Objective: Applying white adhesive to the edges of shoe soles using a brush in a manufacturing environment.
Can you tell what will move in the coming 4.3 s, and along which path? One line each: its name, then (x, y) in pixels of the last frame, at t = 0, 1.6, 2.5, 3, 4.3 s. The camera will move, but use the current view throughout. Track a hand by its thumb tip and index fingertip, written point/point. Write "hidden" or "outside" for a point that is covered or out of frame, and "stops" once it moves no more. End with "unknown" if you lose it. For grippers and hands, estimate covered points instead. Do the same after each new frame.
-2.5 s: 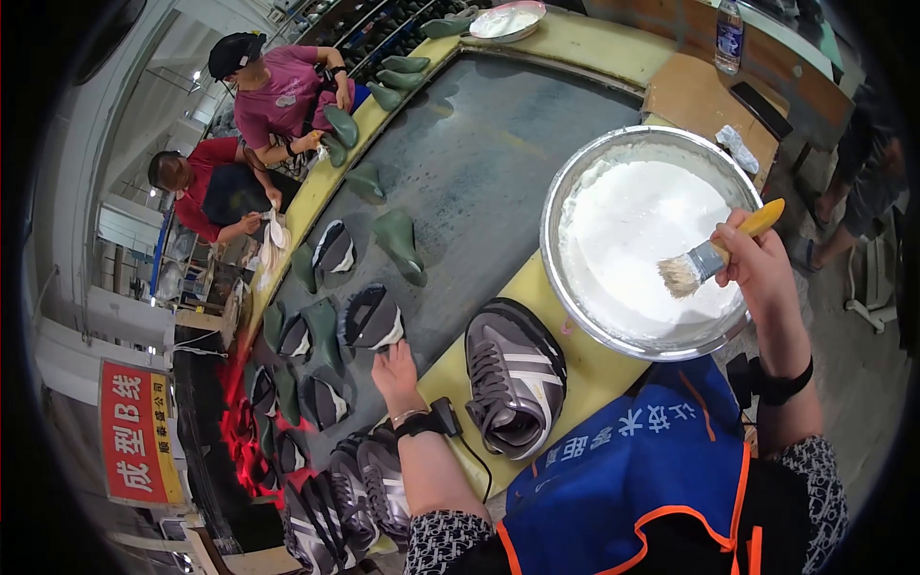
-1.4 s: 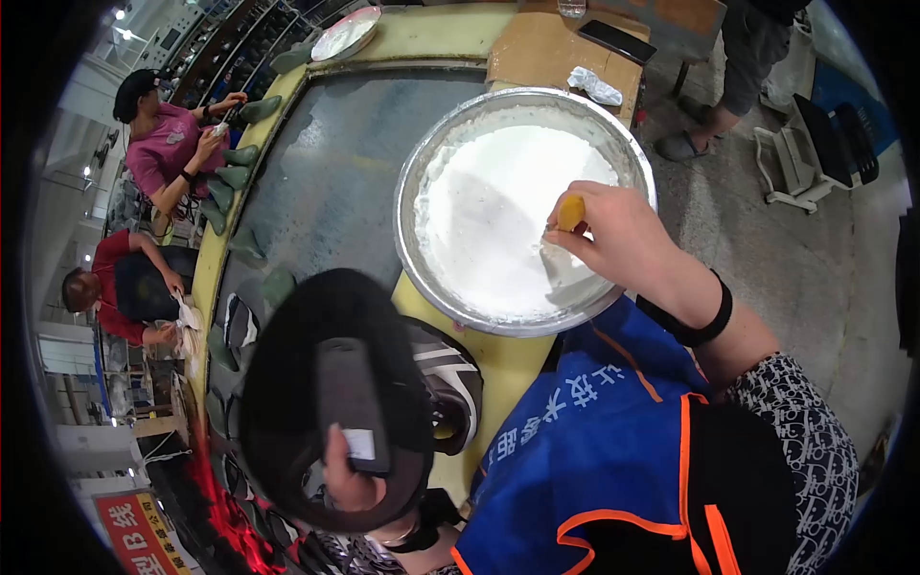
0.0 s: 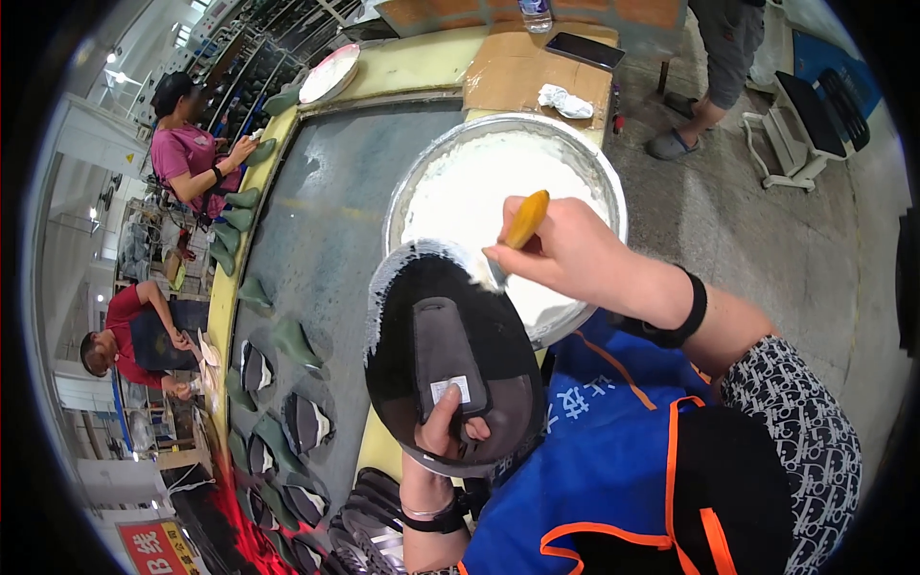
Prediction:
yellow-handled brush: (513, 240) (493, 245) (492, 225) (564, 212) (535, 240)
gray and black shoe upper: (451, 359) (398, 396) (312, 394) (294, 335) (259, 315)
gray and black shoe upper: (446, 418) (446, 418) (446, 418) (446, 418) (347, 409)
left hand: (455, 389)/(473, 387) (341, 332)/(297, 300) (318, 337)/(316, 319) (317, 345)/(317, 334) (362, 442)/(358, 418)
right hand: (500, 254)/(524, 246) (477, 274)/(509, 260) (479, 245)/(502, 247) (558, 201)/(572, 204) (538, 250)/(540, 235)

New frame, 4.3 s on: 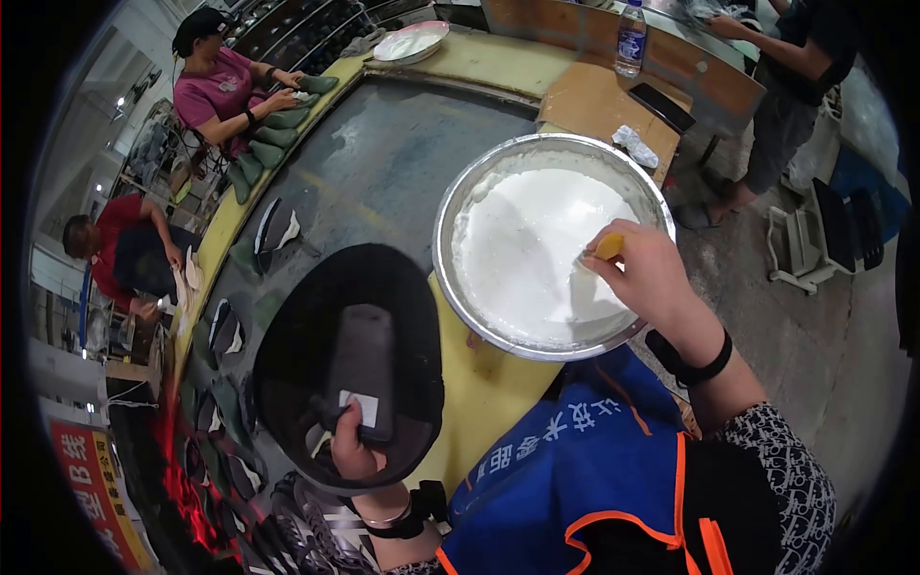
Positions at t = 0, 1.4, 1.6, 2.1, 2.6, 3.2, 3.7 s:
yellow-handled brush: (601, 252) (594, 222) (584, 252) (569, 266) (545, 283) (557, 293) (628, 234)
gray and black shoe upper: (349, 367) (488, 346) (470, 336) (441, 309) (428, 366) (405, 394) (306, 338)
left hand: (355, 406)/(356, 380) (489, 395)/(495, 387) (477, 389)/(484, 380) (461, 348)/(466, 336) (413, 365)/(416, 337) (361, 326)/(328, 301) (329, 356)/(303, 352)
right hand: (601, 262)/(606, 249) (576, 230)/(589, 233) (571, 257)/(588, 261) (549, 289)/(573, 275) (526, 305)/(560, 285) (536, 304)/(553, 329) (625, 225)/(636, 236)

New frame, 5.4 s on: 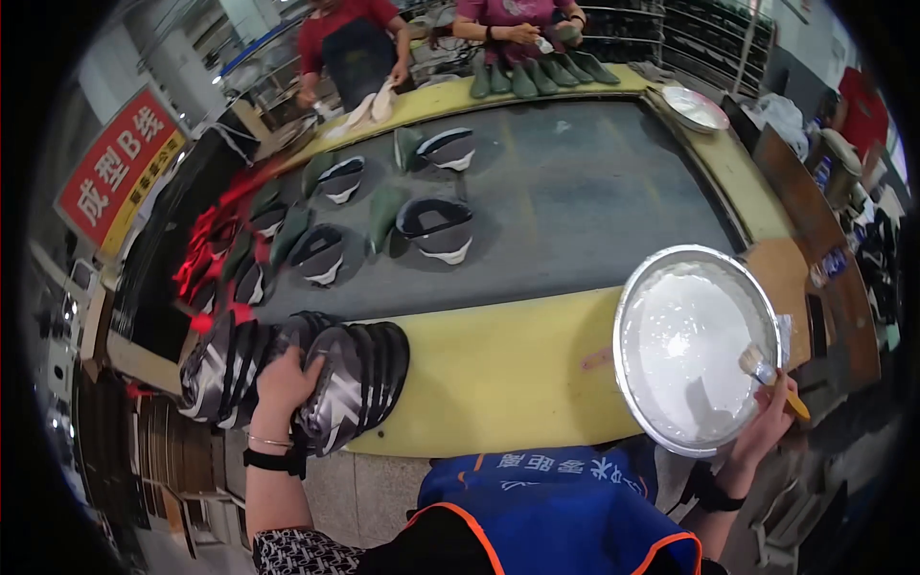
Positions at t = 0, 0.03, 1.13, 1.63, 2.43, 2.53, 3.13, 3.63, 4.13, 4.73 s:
yellow-handled brush: (773, 382) (769, 377) (745, 375) (714, 370) (731, 366) (732, 373) (727, 367) (764, 371) (760, 361) (790, 328)
gray and black shoe upper: (333, 388) (329, 392) (573, 380) (503, 317) (726, 389) (716, 380) (690, 334) (574, 296) (665, 233) (714, 352)
stack of gray shoe uppers: (356, 382) (352, 387) (549, 371) (530, 384) stops
left hand: (329, 361)/(310, 348) (329, 372)/(308, 358) (463, 426)/(502, 366) (432, 346)/(443, 321) (607, 367)/(616, 377) (599, 355)/(607, 353) (586, 379)/(589, 338) (516, 344)/(532, 366) (586, 309)/(592, 326) (599, 376)/(600, 386)
right hand: (785, 376)/(779, 370) (784, 374)/(779, 367) (752, 368)/(744, 363) (707, 377)/(715, 373) (719, 374)/(728, 368) (719, 379)/(726, 373) (716, 368)/(712, 372) (756, 368)/(762, 367) (753, 359)/(754, 364) (781, 325)/(782, 326)

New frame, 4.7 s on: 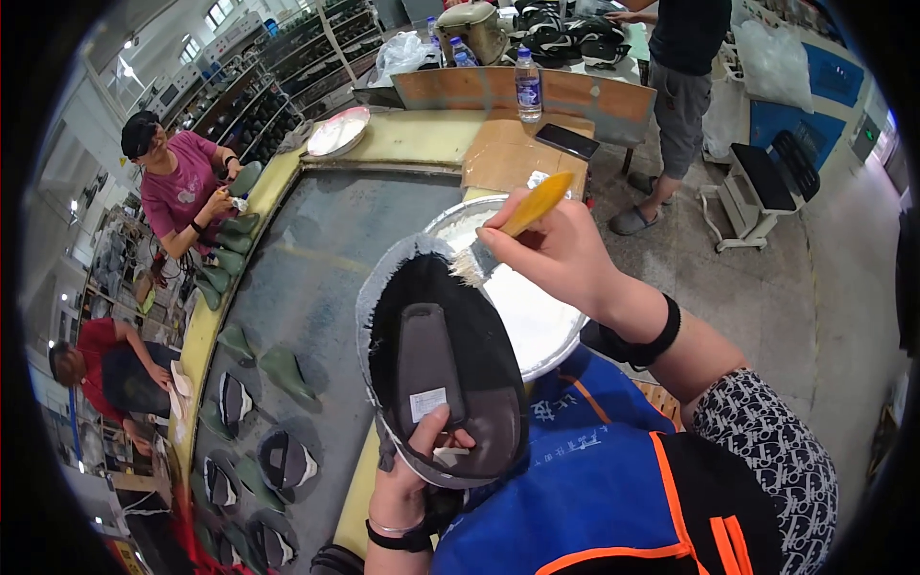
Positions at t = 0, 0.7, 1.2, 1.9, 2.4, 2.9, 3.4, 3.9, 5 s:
yellow-handled brush: (510, 230) (505, 262) (508, 270) (512, 289) (542, 278) (534, 272) (522, 310) (526, 286) (508, 290)
gray and black shoe upper: (440, 362) (388, 333) (359, 338) (344, 434) (314, 400) (240, 352) stops
gray and black shoe upper: (427, 463) (427, 463) (427, 463) (427, 463) (427, 463) (427, 463) (423, 456) (321, 434) (412, 369)
left hand: (444, 413)/(457, 412) (418, 358)/(429, 363) (410, 317)/(422, 315) (365, 321)/(371, 314) (322, 409)/(319, 394) (257, 388)/(270, 376) (447, 502)/(420, 449) (355, 465)/(333, 448) (419, 399)/(416, 384)
right hand: (497, 243)/(504, 236) (490, 281)/(503, 279) (487, 292)/(513, 276) (496, 314)/(514, 324) (537, 274)/(546, 278) (528, 272)/(532, 270) (524, 312)/(530, 301) (525, 294)/(532, 285) (501, 304)/(504, 294)

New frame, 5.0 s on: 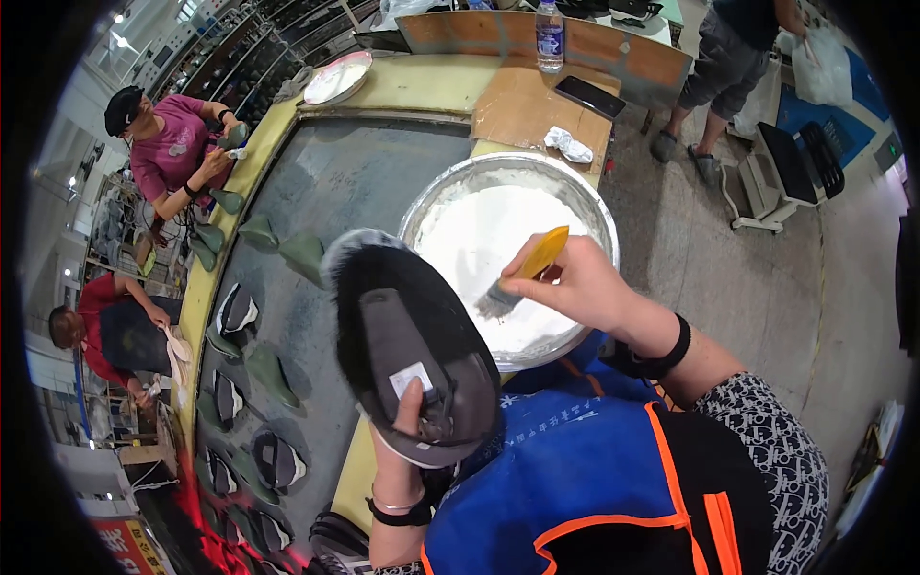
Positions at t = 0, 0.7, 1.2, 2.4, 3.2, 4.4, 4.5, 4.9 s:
yellow-handled brush: (523, 272) (522, 298) (500, 288) (493, 242) (569, 191) (497, 247) (523, 238) (532, 261)
gray and black shoe upper: (413, 349) (411, 315) (377, 332) (317, 389) (277, 412) hidden hidden (282, 415)
gray and black shoe upper: (434, 446) (434, 446) (434, 446) (434, 446) (434, 446) (296, 386) (284, 379) (415, 365)
left hand: (419, 382)/(417, 362) (431, 356)/(438, 354) (378, 347)/(380, 330) (355, 340)/(348, 319) (311, 413)/(313, 398) (384, 422)/(381, 387) (368, 410)/(385, 384) (391, 384)/(410, 379)
right hand: (514, 288)/(518, 275) (510, 308)/(527, 302) (482, 320)/(512, 294) (483, 254)/(499, 255) (574, 180)/(567, 176) (507, 274)/(513, 261) (514, 262)/(521, 250) (530, 277)/(543, 264)

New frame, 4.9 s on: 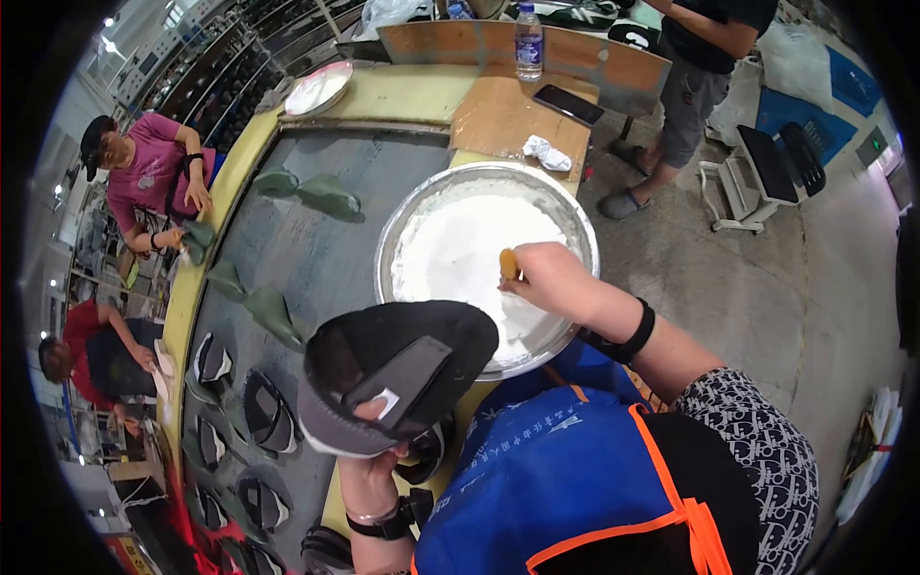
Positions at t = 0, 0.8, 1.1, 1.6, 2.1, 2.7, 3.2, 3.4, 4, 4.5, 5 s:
yellow-handled brush: (509, 270) (511, 240) (492, 226) (493, 256) (472, 262) (503, 282) (520, 245) (538, 244) (525, 246) (495, 276) (524, 272)
gray and black shoe upper: (395, 377) (413, 344) (436, 345) (405, 294) (408, 353) (356, 361) (292, 370) (317, 372) (231, 283) stops
gray and black shoe upper: (424, 453) (424, 453) (424, 453) (424, 453) (424, 453) (424, 453) (424, 453) (424, 453) (424, 453) (408, 410) (291, 411)
left hand: (373, 396)/(391, 391) (412, 386)/(406, 370) (425, 382)/(439, 379) (397, 349)/(394, 325) (399, 343)/(360, 296) (345, 355)/(290, 329) (319, 370)/(310, 358) (332, 390)/(327, 372) (276, 354)/(283, 332) (427, 445)/(392, 399) (340, 442)/(327, 427)
right hand: (508, 287)/(520, 273) (494, 257)/(497, 248) (482, 237)/(498, 234) (483, 272)/(502, 266) (461, 289)/(485, 271) (480, 301)/(505, 316) (519, 242)/(509, 243) (543, 231)/(534, 233) (521, 252)/(516, 247) (493, 298)/(499, 284) (515, 285)/(531, 275)

